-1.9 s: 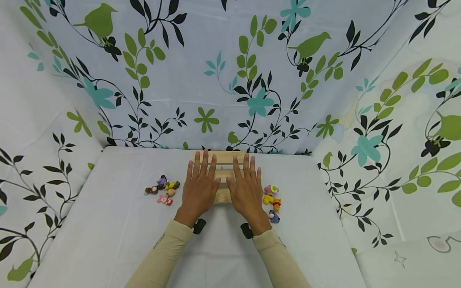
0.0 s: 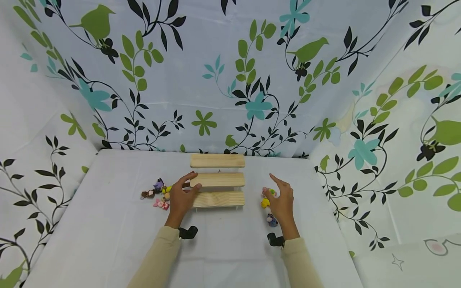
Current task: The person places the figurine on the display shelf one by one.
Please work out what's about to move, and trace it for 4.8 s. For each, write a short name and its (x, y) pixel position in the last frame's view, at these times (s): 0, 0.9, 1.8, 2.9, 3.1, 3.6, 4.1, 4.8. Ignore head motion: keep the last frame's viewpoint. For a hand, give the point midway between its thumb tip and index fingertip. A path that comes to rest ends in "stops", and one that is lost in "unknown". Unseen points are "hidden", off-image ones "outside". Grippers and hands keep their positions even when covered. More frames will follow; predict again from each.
pink figurine with green and white hat: (269, 192) (269, 192) (269, 193) (263, 172) (261, 168) (253, 161) (243, 157) (228, 154)
right hand: (263, 181) (266, 191) (265, 191) (260, 169) (258, 165) (250, 157) (239, 154) (224, 151)

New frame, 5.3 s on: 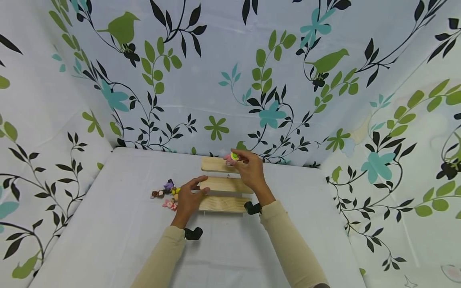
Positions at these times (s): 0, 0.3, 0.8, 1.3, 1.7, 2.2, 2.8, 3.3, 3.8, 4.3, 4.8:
right hand: (227, 155) (226, 157) (225, 158) (230, 158) (239, 159) (252, 164) (265, 173) (270, 180) (273, 186) (276, 194) (280, 200)

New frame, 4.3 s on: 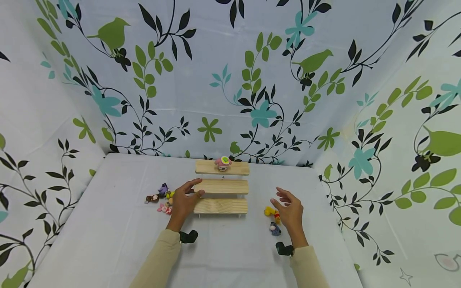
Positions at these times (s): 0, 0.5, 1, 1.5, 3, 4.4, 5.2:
Winnie the Pooh figurine with red shirt: (277, 217) (277, 217) (277, 217) (278, 215) (275, 215) (279, 204) (270, 195)
right hand: (270, 193) (274, 199) (275, 206) (276, 210) (272, 216) (276, 201) (266, 192)

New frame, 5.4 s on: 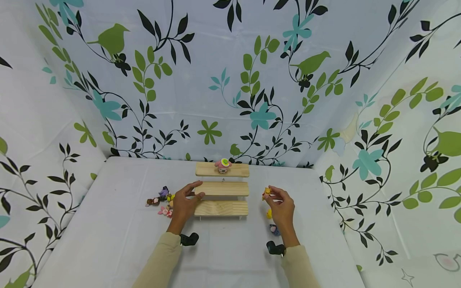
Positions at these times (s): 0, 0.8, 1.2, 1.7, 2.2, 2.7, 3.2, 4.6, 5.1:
Winnie the Pooh figurine with red shirt: (267, 192) (257, 176) (251, 169) (244, 164) stops
right hand: (263, 190) (253, 173) (248, 167) (241, 162) (239, 163) (242, 163) (252, 169) (267, 195) (267, 203)

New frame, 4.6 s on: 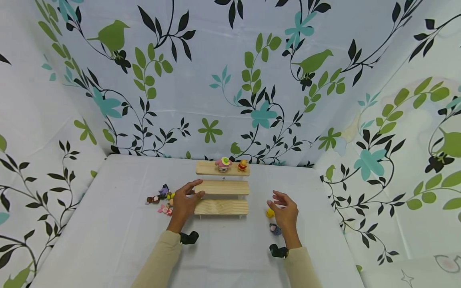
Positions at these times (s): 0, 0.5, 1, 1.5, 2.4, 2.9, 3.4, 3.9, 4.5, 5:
yellow duck figurine: (270, 213) (270, 213) (270, 213) (269, 211) (266, 208) (263, 209) (258, 211) (258, 211) (259, 208) (258, 200)
right hand: (267, 195) (267, 203) (268, 204) (268, 202) (266, 202) (260, 203) (257, 204) (254, 212) (256, 207) (254, 199)

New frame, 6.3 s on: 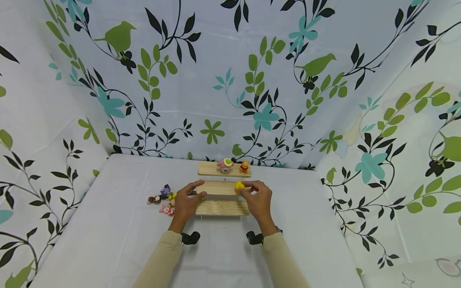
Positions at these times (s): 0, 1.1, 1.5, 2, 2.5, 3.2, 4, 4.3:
yellow duck figurine: (239, 186) (225, 186) stops
right hand: (236, 185) (222, 185) (220, 185) (229, 187) (248, 195) (272, 214) (270, 227) (270, 230)

